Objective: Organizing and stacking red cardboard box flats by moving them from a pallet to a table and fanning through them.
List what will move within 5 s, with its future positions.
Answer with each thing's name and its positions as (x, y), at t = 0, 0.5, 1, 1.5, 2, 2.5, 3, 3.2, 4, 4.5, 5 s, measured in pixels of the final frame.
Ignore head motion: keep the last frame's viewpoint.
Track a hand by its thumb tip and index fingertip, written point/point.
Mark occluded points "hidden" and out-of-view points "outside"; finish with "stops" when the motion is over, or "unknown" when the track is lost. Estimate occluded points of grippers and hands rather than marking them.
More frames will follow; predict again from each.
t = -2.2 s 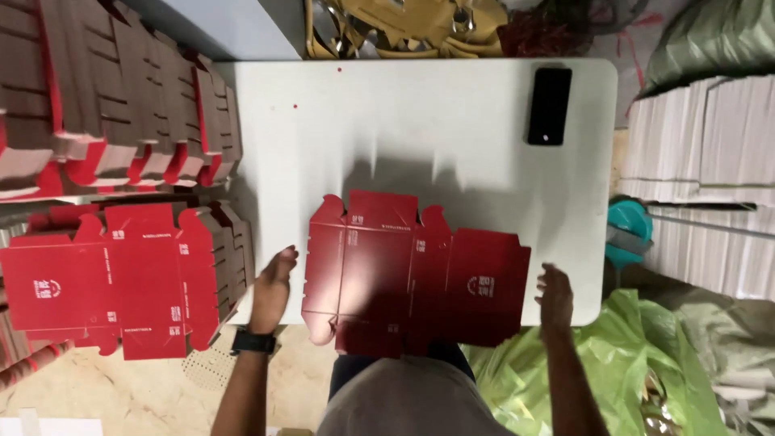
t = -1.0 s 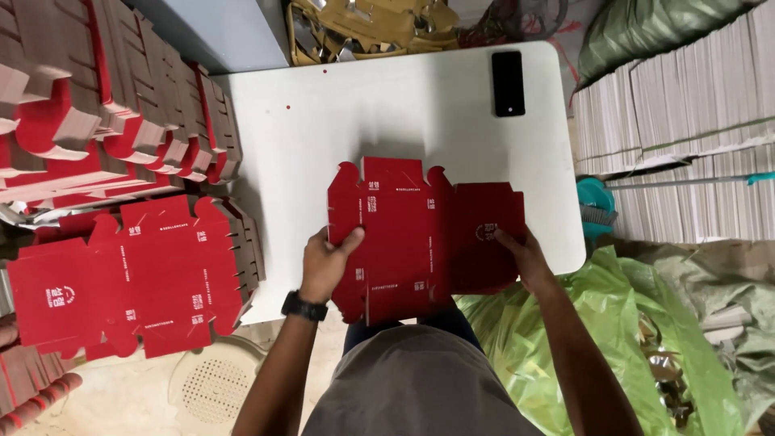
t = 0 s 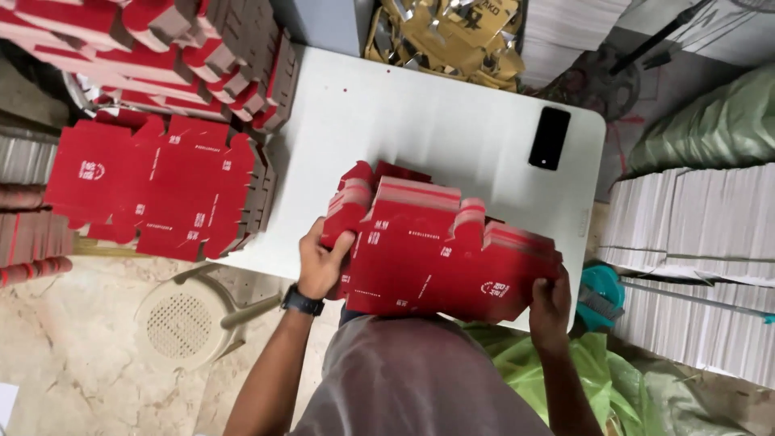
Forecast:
stack of red cardboard box flats: (436, 254) (433, 261) (450, 264) (381, 356) outside outside outside outside outside outside outside
left hand: (350, 231)/(346, 231) (340, 245)/(340, 215) (301, 188)/(327, 196) (249, 293)/(278, 277) (314, 404)/(318, 416) outside/(247, 429) outside outside outside/(297, 380) outside/(348, 366) outside/(363, 364)
right hand: (542, 276)/(542, 256) (550, 300)/(575, 288) (566, 275)/(562, 251) (480, 359)/(451, 312) outside outside outside outside outside/(411, 415) outside/(461, 395) (483, 420)/(474, 378)

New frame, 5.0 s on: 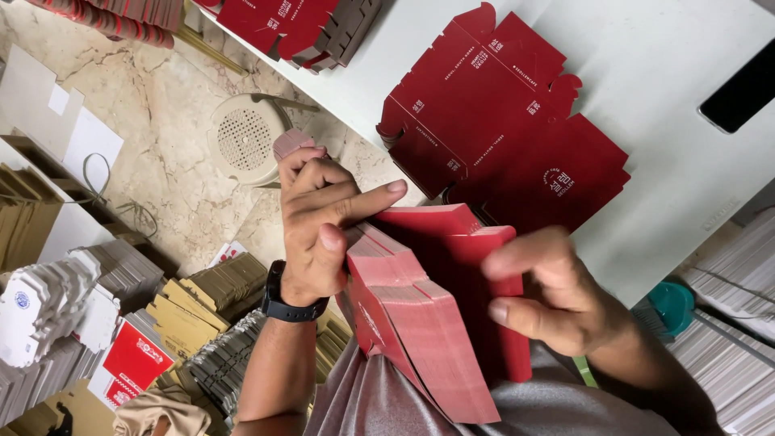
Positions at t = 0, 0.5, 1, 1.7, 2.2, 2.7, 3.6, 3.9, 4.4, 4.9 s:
stack of red cardboard box flats: (409, 291) (419, 311) (425, 315) (445, 298) (427, 283) stops
left hand: (326, 226)/(394, 188) (347, 246)/(412, 201) (355, 254)/(416, 201) (377, 227)/(437, 186) (363, 216)/(423, 169) (369, 218)/(431, 171) (366, 230)/(420, 177) (359, 232)/(416, 182) (364, 232)/(414, 178) (365, 235)/(420, 185)
right hand: (502, 311)/(520, 257) (511, 399)/(523, 316) (514, 334)/(505, 299) (522, 384)/(543, 308) (516, 328)/(506, 303) (513, 366)/(528, 288) (506, 377)/(520, 300) (507, 376)/(517, 302) (502, 321)/(498, 289) (501, 376)/(506, 313)

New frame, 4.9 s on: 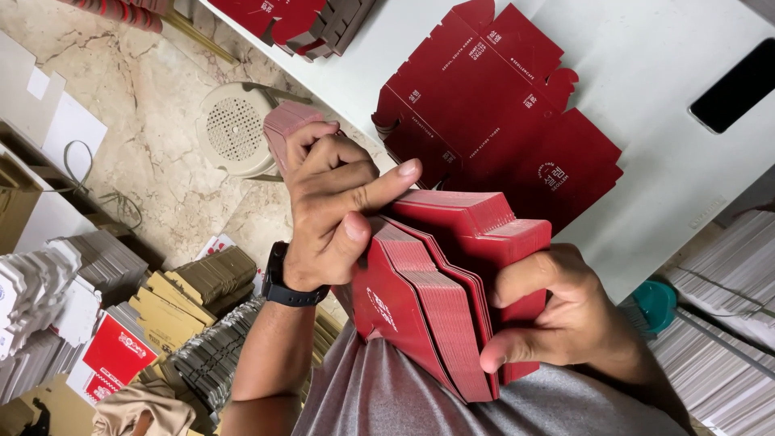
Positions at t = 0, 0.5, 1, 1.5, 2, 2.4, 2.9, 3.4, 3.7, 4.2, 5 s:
stack of red cardboard box flats: (421, 274) (422, 274) (422, 274) (424, 274) (426, 271) (427, 272) (426, 271) (425, 270) (425, 268) (392, 253) outside
left hand: (356, 219)/(413, 171) (361, 222)/(414, 171) (364, 221)/(420, 172) (363, 223)/(420, 172) (369, 221)/(424, 177) (368, 222)/(424, 181) (369, 222)/(423, 178) (365, 224)/(423, 182) (366, 225)/(415, 168) (316, 227)/(360, 162) outside
right hand: (491, 366)/(497, 303) (492, 358)/(507, 309) (486, 380)/(498, 301) (491, 360)/(499, 311) (483, 369)/(500, 300) (488, 359)/(500, 302) (478, 375)/(491, 298) (479, 354)/(496, 301) (489, 323)/(506, 278) (428, 296)/(419, 229) outside

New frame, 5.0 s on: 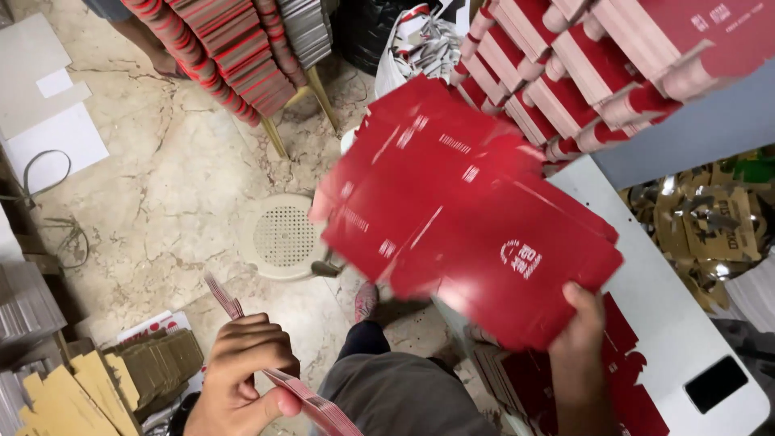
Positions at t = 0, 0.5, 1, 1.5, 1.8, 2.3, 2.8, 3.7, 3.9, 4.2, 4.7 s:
stack of red cardboard box flats: (460, 212) (450, 165) (433, 154) stops
stack of red cardboard box flats: (291, 385) (330, 318) (675, 353) (584, 382) (580, 375) (578, 377) (586, 380) (657, 435) outside outside (649, 407)
left hand: (297, 407)/(290, 378) (320, 299)/(306, 298) outside (546, 320)/(526, 289) (541, 320)/(525, 293) (544, 314)/(519, 295) (559, 314)/(528, 289) (594, 398)/(580, 359) (595, 399)/(587, 352) (599, 407)/(596, 347) (598, 378)/(580, 346)
right hand: (561, 289)/(566, 243) (516, 236)/(515, 236) outside outside outside outside outside outside outside outside outside

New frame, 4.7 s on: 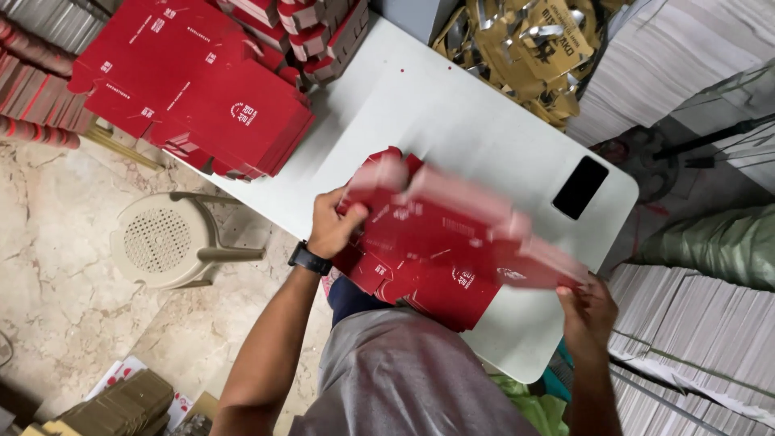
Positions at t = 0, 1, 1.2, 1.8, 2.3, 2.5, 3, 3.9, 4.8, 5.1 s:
stack of red cardboard box flats: (458, 230) (342, 392) (328, 435) outside outside outside outside outside outside outside
left hand: (365, 222)/(369, 202) (221, 296)/(216, 278) (263, 428)/(288, 320) outside outside outside outside outside outside/(265, 408) outside/(239, 357)
right hand: (565, 291)/(578, 274) (428, 416)/(409, 371) outside/(367, 397) outside outside outside outside outside outside outside/(311, 417)

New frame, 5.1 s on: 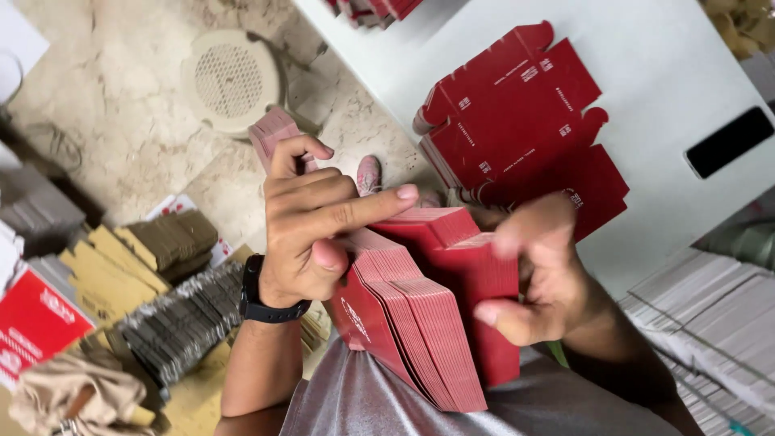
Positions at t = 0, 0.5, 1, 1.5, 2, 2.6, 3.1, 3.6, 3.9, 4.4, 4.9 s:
stack of red cardboard box flats: (406, 291) (362, 201) (390, 184) (434, 202) (512, 234) (622, 291) (601, 284) (521, 244) (495, 221) (486, 227) (523, 280)
left hand: (329, 259)/(413, 190) (309, 130)/(419, 114) (349, 93)/(451, 122) (428, 117)/(503, 143) (549, 158)/(594, 153) (644, 240)/(662, 195) (610, 235)/(647, 187) (531, 180)/(591, 154) (506, 162)/(577, 145) (498, 167)/(571, 149) (534, 236)/(600, 191)
right hand: (486, 326)/(502, 272) (415, 289)/(463, 209) (438, 259)/(520, 207) (421, 306)/(495, 261) (485, 345)/(545, 271) (624, 371)/(669, 316) (603, 396)/(650, 312) (522, 328)/(581, 288) (485, 347)/(542, 274) (478, 321)/(538, 278) (515, 382)/(569, 311)

